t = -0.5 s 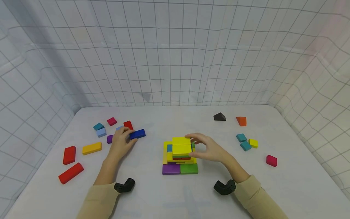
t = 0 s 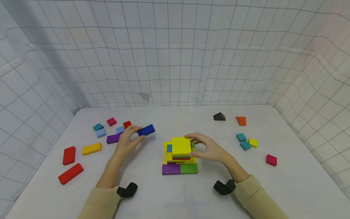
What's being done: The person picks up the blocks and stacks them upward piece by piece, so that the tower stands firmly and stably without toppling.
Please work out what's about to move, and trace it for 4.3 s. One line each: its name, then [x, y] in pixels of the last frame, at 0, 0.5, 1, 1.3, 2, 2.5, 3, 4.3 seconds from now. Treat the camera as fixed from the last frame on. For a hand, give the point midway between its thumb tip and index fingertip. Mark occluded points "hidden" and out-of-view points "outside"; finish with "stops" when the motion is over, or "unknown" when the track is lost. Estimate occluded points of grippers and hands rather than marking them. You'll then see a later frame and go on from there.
dark blue rectangular block: [146, 130] [178, 140] [182, 140] stops
red rectangular block: [127, 124] [127, 124] [127, 124] [127, 124] [127, 124] [129, 127] [138, 130] [181, 149]
left hand: [139, 133] [169, 142] [173, 141] [173, 140] [144, 127] [127, 129] [132, 133] [172, 153]

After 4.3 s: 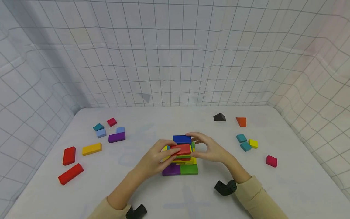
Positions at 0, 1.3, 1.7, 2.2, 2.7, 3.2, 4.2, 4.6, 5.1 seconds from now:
purple rectangular block: [117, 137] [117, 137] [117, 137] [117, 137] [128, 132] [172, 136] [182, 137] stops
left hand: [172, 153] [173, 151] [155, 137] [112, 137] [122, 134] [164, 137] [175, 137] [158, 134] [95, 142]

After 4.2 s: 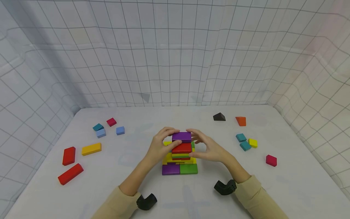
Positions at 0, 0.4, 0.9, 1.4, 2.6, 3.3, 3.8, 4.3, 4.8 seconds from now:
orange-yellow rectangular block: [91, 149] [91, 149] [92, 148] [92, 149] [177, 147] [182, 145] stops
left hand: [175, 137] [158, 134] [94, 142] [85, 150] [168, 149] [172, 148] [171, 143] stops

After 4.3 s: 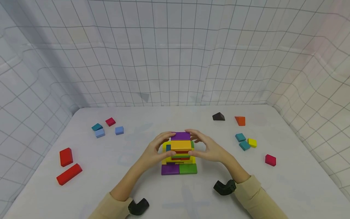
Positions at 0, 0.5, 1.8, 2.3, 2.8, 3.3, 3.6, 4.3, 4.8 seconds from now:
light blue square block: [119, 130] [119, 130] [144, 123] [174, 134] stops
light blue square block: [100, 133] [100, 133] [100, 133] [100, 133] [100, 133] [100, 133] [100, 133] [99, 133] [110, 133]
left hand: [170, 143] [170, 143] [140, 124] [169, 135] [171, 136] [170, 133] [145, 123] [97, 131] [106, 133]

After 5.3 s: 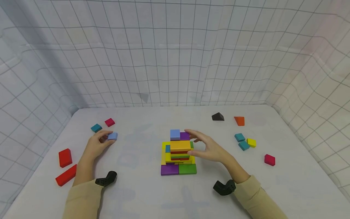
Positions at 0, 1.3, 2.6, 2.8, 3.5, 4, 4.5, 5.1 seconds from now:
light blue square block: [112, 136] [183, 129] [185, 134] stops
magenta square block: [109, 122] [109, 122] [109, 122] [109, 122] [109, 122] [111, 122] [116, 124] [154, 130]
left hand: [108, 135] [179, 131] [178, 135] [178, 136] [141, 118] [107, 124] [112, 124] [148, 133]

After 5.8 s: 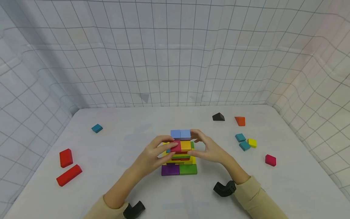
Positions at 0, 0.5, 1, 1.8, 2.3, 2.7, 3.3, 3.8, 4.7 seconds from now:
teal square block: [97, 128] [97, 128] [97, 128] [97, 128] [97, 128] [97, 128] [99, 129] [133, 119] [187, 143]
left hand: [171, 150] [171, 148] [172, 148] [171, 143] [162, 135] [115, 125] [94, 130] [127, 120] [181, 145]

